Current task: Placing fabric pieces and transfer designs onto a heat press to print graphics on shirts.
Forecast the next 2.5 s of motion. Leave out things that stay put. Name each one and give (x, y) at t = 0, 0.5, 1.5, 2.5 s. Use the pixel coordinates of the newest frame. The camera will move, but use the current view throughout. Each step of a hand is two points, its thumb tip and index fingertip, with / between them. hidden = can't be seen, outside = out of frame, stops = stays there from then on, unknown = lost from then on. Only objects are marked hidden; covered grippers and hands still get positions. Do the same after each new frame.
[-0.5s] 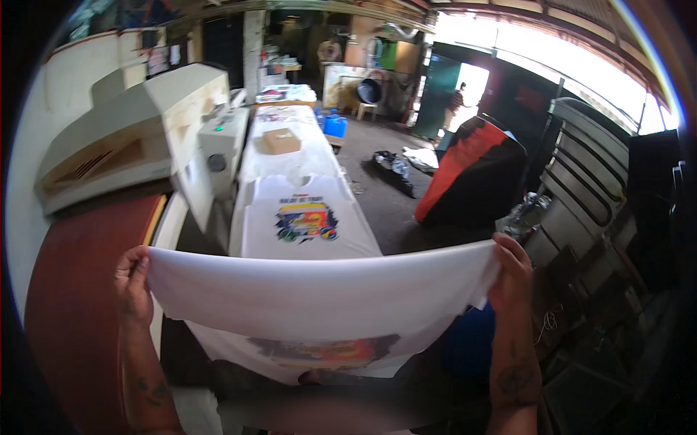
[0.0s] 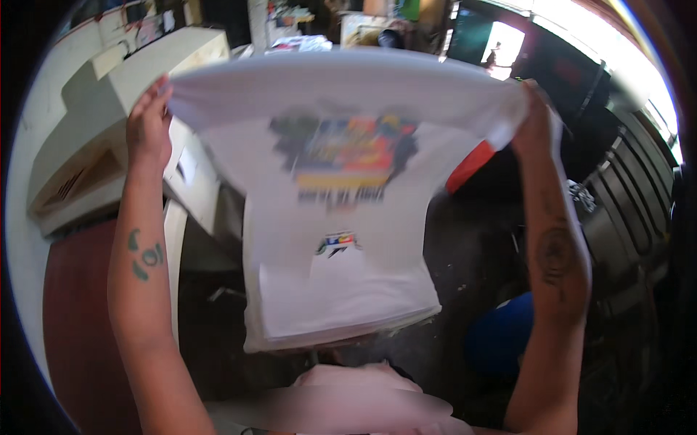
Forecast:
white printed shirt panel: (340, 152) (338, 206) (341, 219) (340, 238)
left hand: (170, 91)/(172, 80) (237, 265)/(230, 243) (242, 218)/(242, 216) (268, 313)/(263, 300)
right hand: (530, 93)/(523, 89) (446, 234)/(446, 223) (434, 195)/(429, 191) (424, 277)/(423, 266)

